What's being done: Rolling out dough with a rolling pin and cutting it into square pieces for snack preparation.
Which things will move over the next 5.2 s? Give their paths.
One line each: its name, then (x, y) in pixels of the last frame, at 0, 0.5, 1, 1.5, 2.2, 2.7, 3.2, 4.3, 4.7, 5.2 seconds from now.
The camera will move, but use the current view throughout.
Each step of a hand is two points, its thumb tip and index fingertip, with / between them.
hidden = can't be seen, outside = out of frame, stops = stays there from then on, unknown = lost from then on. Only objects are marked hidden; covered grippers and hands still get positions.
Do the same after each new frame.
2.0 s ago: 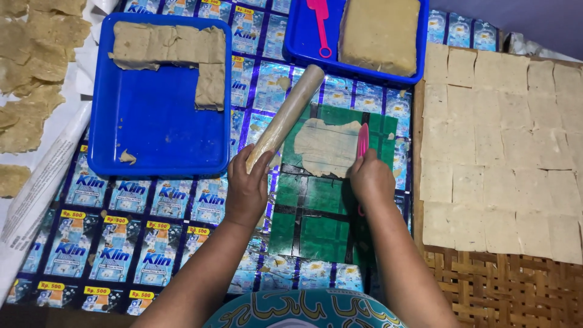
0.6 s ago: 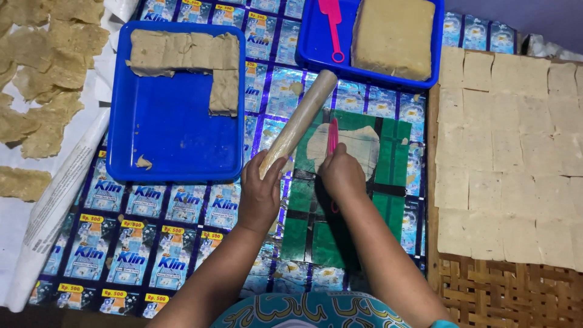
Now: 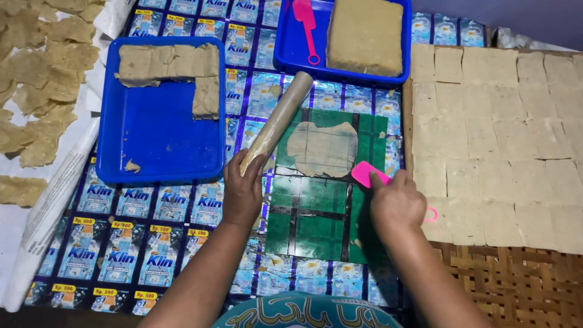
pink plastic spatula: (375, 179) (382, 143) (373, 187) (361, 190) (354, 181) (354, 178) (369, 176) (338, 155) (345, 156) (344, 163)
thin square dough sheet: (322, 149) (322, 149) (322, 149) (322, 149) (322, 149) (322, 149) (322, 149) (333, 149) (315, 147) (331, 175)
dough trimmings: hidden hidden hidden hidden (306, 161) (314, 158) (294, 147) (322, 155) stops
left hand: (261, 169)/(265, 155) (260, 171)/(266, 157) (260, 172)/(266, 158) (257, 174)/(264, 162) (277, 191)/(285, 181) (321, 173)/(304, 163) (298, 150)/(294, 134) (300, 129)/(320, 144) (278, 117)/(313, 136) (310, 115)/(331, 156)
right hand: (380, 184)/(377, 179) (389, 149)/(390, 145) (373, 194)/(370, 201) (366, 200)/(361, 205) (353, 199)/(357, 199) (352, 196)/(356, 196) (363, 191)/(362, 194) (336, 172)/(341, 173) (343, 182)/(352, 178) (369, 169)/(353, 176)

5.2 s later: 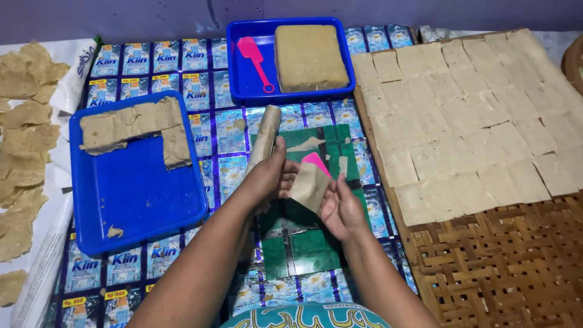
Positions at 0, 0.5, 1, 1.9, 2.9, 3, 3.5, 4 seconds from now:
wooden rolling pin: (261, 151) (261, 151) (261, 151) (261, 151) (237, 168) (228, 165) (226, 163) (227, 159)
pink plastic spatula: (315, 164) (315, 164) (315, 164) (315, 164) (318, 174) (332, 164) (278, 162) (287, 192)
thin square dough sheet: (310, 187) (362, 239) (413, 228) (411, 243) (407, 248) stops
dough trimmings: (301, 147) (301, 147) (301, 147) (301, 147) (301, 147) (301, 147) (257, 175) (257, 172)
left hand: (278, 138)/(305, 170) (340, 189)/(351, 217) (391, 176)/(400, 183) (354, 224)/(362, 220) (234, 221)/(238, 207) (231, 217)/(232, 202) (230, 216)/(231, 199) (229, 213)/(231, 195)
right hand: (341, 173)/(329, 182) (400, 233)/(381, 231) (440, 237)/(431, 230) (450, 259)/(431, 243) (326, 190)/(330, 188) (335, 184)/(338, 174) (298, 183)/(289, 170) (318, 188)/(299, 190)

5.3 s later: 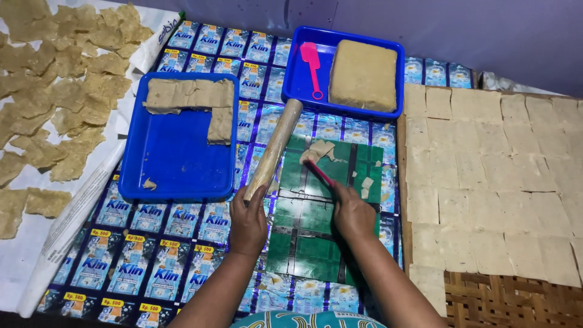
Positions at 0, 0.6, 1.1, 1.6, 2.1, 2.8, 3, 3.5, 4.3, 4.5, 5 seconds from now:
wooden rolling pin: (273, 150) (275, 150) (266, 158) (258, 157) stops
pink plastic spatula: (321, 174) (340, 166) (288, 197) (215, 188) (215, 165) (219, 154) (216, 157) (208, 160) (210, 119) (210, 120) (223, 124)
blue plastic tray with cut dough: (181, 138) (181, 138) (181, 138) (181, 138) (182, 151) (195, 148) (194, 157) (186, 158) (180, 157) stops
thick piece of dough: (220, 126) (220, 126) (220, 126) (220, 126) (220, 126) (226, 129) (221, 133) (216, 136) (222, 147) stops
dough trimmings: (318, 151) (331, 145) (332, 150) stops
left hand: (261, 202)/(268, 185) (262, 201)/(268, 185) (259, 203)/(254, 183) (194, 216)/(197, 197) (189, 219)/(196, 206) (204, 142)/(220, 130) (199, 148)/(215, 132) (222, 147)/(214, 133) (221, 167)/(216, 153) (219, 165)/(217, 153) (218, 168)/(215, 159)
right hand: (341, 204)/(333, 185) (351, 189)/(350, 183) (300, 219)/(295, 215) (227, 196)/(218, 202) (218, 172)/(215, 169) (216, 164)/(220, 162) (219, 171)/(224, 167) (203, 177)/(210, 173) (242, 108)/(242, 117) (241, 111)/(240, 119) (250, 127)/(248, 132)

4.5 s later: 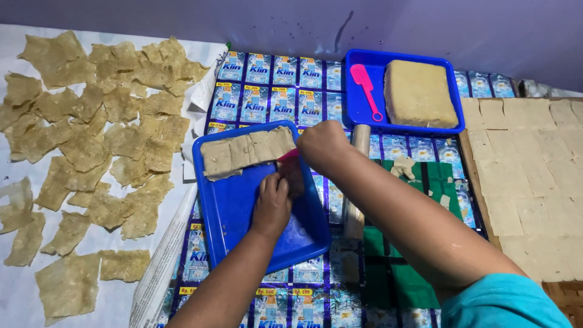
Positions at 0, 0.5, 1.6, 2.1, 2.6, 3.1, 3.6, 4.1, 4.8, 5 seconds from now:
wooden rolling pin: (354, 202) (354, 202) (354, 202) (354, 202) (354, 202) (354, 202) (354, 202) (388, 165) (439, 173) (428, 165)
pink plastic spatula: (291, 155) (294, 155) (297, 212) (302, 197) (337, 177) (419, 158) (411, 141) (440, 152) (453, 154) (457, 154)
thick piece of dough: (291, 178) (291, 179) (295, 176) (268, 163) (319, 196) (401, 182) (397, 166) (408, 165) stops
left hand: (287, 196)/(286, 185) (290, 200)/(288, 191) (288, 184)/(292, 167) (260, 152)/(261, 154) (320, 213)/(314, 185) (394, 177)/(386, 158) (392, 167)/(380, 157) (380, 172)/(373, 156) (401, 187)/(406, 162) (403, 164)/(388, 157)
right hand: (316, 142)/(315, 149) (317, 155)/(313, 159) (295, 232)/(291, 231) (301, 222)/(298, 224) (311, 216)/(334, 196) (418, 195)/(420, 184) (404, 170)/(406, 169) (450, 182)/(446, 168) (434, 157)/(438, 157) (426, 154)/(428, 159)

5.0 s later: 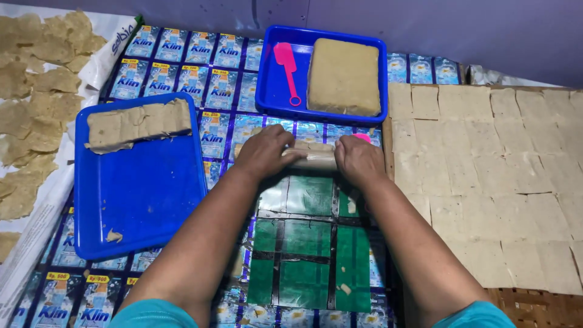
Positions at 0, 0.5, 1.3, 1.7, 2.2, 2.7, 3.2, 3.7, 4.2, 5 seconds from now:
wooden rolling pin: (302, 159) (298, 159) (303, 165) (305, 166) (302, 179) (296, 205) (297, 195) (299, 178) (292, 213) (288, 163)
left hand: (300, 156)/(289, 148) (286, 127)/(278, 144) (285, 134)/(275, 149) (282, 130)/(276, 134) (282, 151)/(280, 143) (285, 189)/(278, 174) (286, 167)/(279, 152) (285, 138)/(274, 117) (285, 204)/(273, 197) (276, 137)/(269, 148)
right hand: (336, 145)/(343, 150) (336, 143)/(342, 152) (338, 149)/(342, 158) (333, 131)/(342, 104) (331, 156)/(340, 129) (324, 198)/(341, 172) (329, 175)/(344, 153) (327, 149)/(339, 124) (319, 226)/(325, 196) (314, 151)/(324, 156)

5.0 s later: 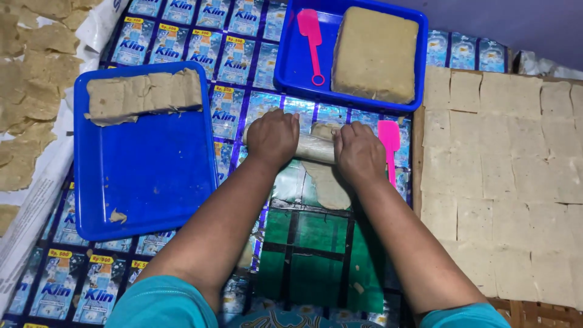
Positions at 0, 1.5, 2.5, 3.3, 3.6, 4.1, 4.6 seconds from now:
wooden rolling pin: (310, 148) (306, 179) (306, 237) (302, 240) (307, 242) (308, 239) (300, 238)
pink plastic spatula: (390, 146) (390, 146) (367, 146) (365, 152) (380, 159) (366, 147) (304, 170)
left hand: (297, 118)/(287, 128) (295, 169)/(292, 151) (312, 241)/(297, 220) (315, 244)/(299, 222) stops
right hand: (336, 135)/(345, 141) (326, 180)/(341, 153) (372, 165)/(376, 163) (367, 169)/(369, 170) (382, 176)/(381, 179) (356, 166)/(368, 162) (300, 196)/(314, 180)

